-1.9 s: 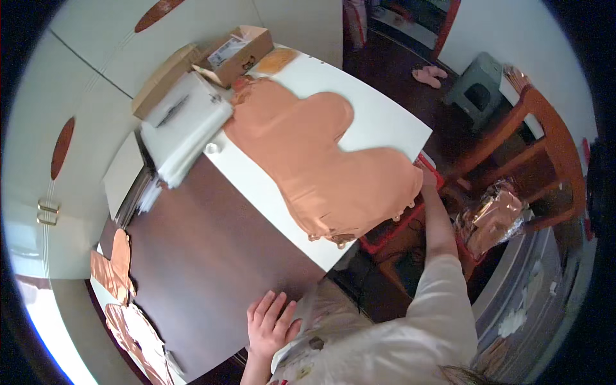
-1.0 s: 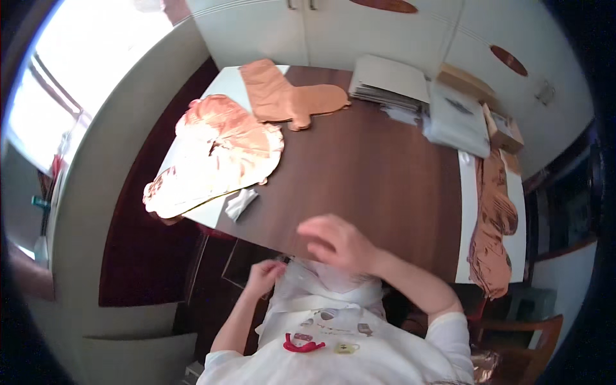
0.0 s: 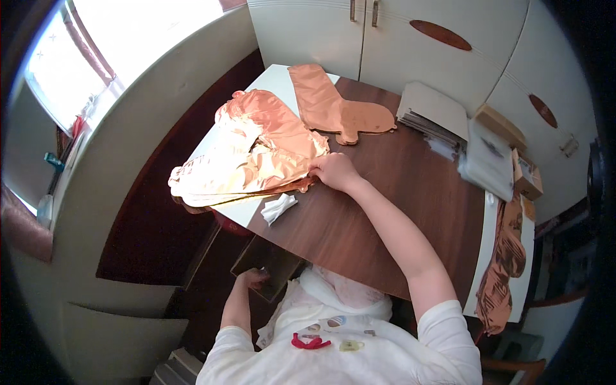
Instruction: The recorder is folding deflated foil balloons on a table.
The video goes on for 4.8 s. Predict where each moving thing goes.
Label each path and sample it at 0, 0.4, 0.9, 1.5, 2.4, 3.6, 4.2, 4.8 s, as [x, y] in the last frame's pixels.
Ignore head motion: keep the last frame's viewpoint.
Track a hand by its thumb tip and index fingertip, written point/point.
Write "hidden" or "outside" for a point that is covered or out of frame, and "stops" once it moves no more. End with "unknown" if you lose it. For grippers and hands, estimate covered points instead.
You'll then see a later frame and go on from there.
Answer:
rose gold foil letter A balloon: [255, 149] [253, 149] [252, 147] [176, 108] [308, 156] [418, 221] [432, 272] [405, 243]
left hand: [265, 267]/[270, 270] [245, 253]/[246, 253] [286, 183]/[283, 162] [123, 99]/[122, 106] [289, 138]/[265, 100] [468, 148]/[469, 125] [458, 234]/[460, 233] [371, 238]/[409, 211]
right hand: [311, 174]/[311, 172] [305, 173]/[311, 170] [306, 168]/[309, 161] [309, 171]/[308, 165] [308, 169]/[315, 144] [358, 230]/[335, 222] [332, 298]/[322, 290] [361, 312]/[365, 284]

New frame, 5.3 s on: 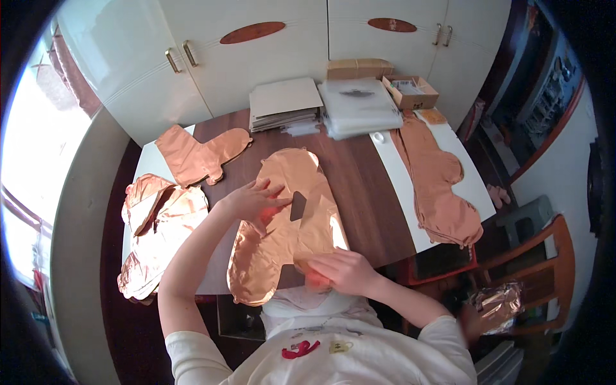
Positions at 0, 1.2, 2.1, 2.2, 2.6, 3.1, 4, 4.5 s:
rose gold foil letter A balloon: [286, 223] [300, 208] stops
rose gold foil letter B balloon: [436, 183] [440, 182] [440, 182] [441, 181] [439, 176] [497, 161] [424, 212] [383, 223]
left hand: [262, 236]/[289, 199] [388, 235]/[402, 211] [409, 232]/[420, 213] [411, 233]/[422, 213] [428, 212]/[424, 198] [419, 221]/[434, 190] [411, 227]/[418, 188] [371, 172]/[373, 167]
right hand: [322, 280]/[311, 263] [431, 228]/[431, 226] [432, 221]/[437, 218] [431, 221]/[437, 217] [451, 201]/[448, 203] [530, 168]/[526, 166] [382, 250]/[380, 246] [367, 265]/[365, 260]

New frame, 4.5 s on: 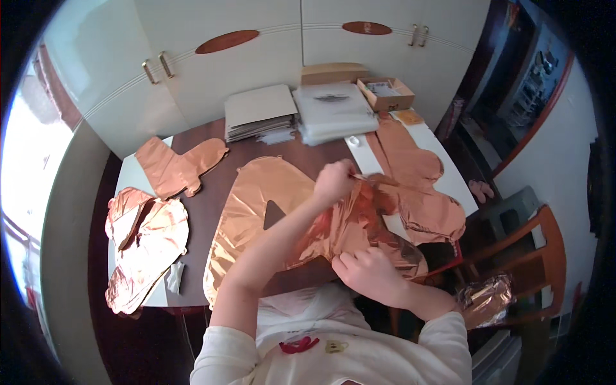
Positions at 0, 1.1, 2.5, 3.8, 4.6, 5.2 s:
rose gold foil letter B balloon: [361, 226] [293, 225] [273, 204] stops
left hand: [348, 176]/[350, 171] [276, 239]/[267, 208] [269, 241]/[260, 209] [173, 203]/[170, 197] [184, 205]/[172, 193] [183, 204]/[169, 187]
right hand: [348, 269]/[345, 264] [336, 235]/[333, 218] [326, 226]/[320, 200] [187, 195]/[187, 186] [185, 180]/[188, 177] [186, 185]/[188, 182]

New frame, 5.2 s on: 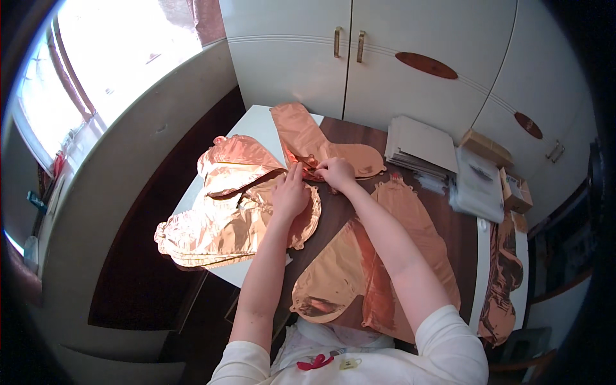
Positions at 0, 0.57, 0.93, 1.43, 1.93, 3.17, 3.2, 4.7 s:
rose gold foil letter Y balloon: [315, 149] [314, 148] [315, 147] [318, 147] [343, 89] [444, 211] [444, 215] [398, 261]
left hand: [304, 189]/[298, 164] [310, 191]/[305, 167] [315, 189]/[313, 167] [320, 191]/[309, 173] [324, 190]/[311, 172] [414, 198]/[412, 188] [411, 195]/[412, 185] [378, 261]/[388, 228]
right hand: [315, 172]/[318, 170] [313, 170]/[321, 168] [314, 169]/[320, 168] [321, 162]/[325, 158] [358, 79]/[357, 76] [498, 190]/[496, 187] [500, 198]/[499, 195] [419, 266]/[416, 250]

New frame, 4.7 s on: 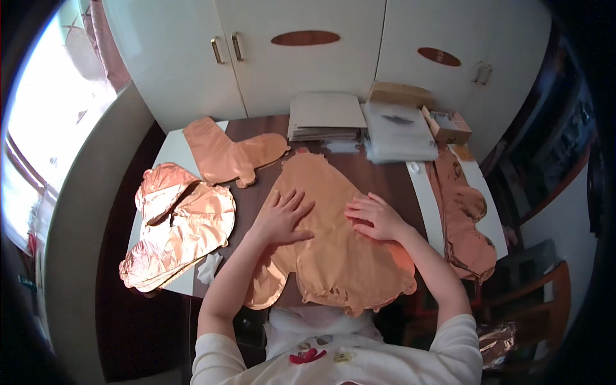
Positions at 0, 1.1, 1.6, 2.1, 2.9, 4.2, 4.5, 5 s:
rose gold foil letter B balloon: [366, 241] [366, 241] [366, 241] [366, 241] [366, 241] [352, 220] [337, 222] [338, 223]
left hand: [311, 235]/[311, 201] [322, 241]/[323, 207] [319, 243]/[321, 207] [316, 247]/[322, 208] [312, 252]/[321, 209] [312, 253]/[319, 210] [311, 253]/[315, 209] [313, 253]/[324, 213]
right hand: [356, 228]/[348, 213] [360, 226]/[354, 203] [358, 229]/[355, 208] [358, 229]/[355, 208] [358, 228]/[354, 207] [349, 253]/[349, 214] [339, 250]/[340, 212] [343, 235]/[339, 210]

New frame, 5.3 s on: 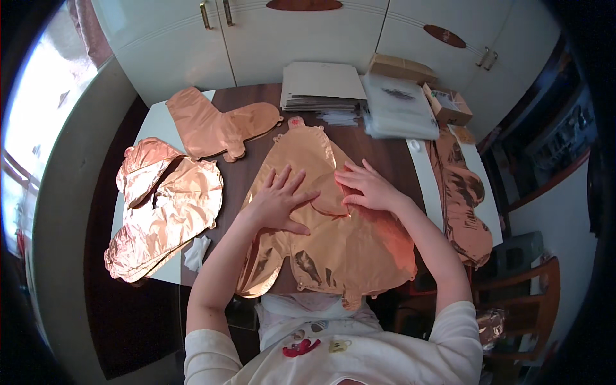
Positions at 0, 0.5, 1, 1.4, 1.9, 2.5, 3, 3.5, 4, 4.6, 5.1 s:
left hand: [306, 234]/[317, 190] [305, 233]/[316, 190] [336, 233]/[337, 206] [330, 200]/[333, 180] [332, 229]/[337, 197] [342, 233]/[343, 201] [336, 210]/[338, 175] [315, 235]/[324, 203] [313, 236]/[323, 204] unknown
right hand: [344, 204]/[337, 174] [348, 218]/[335, 162] unknown

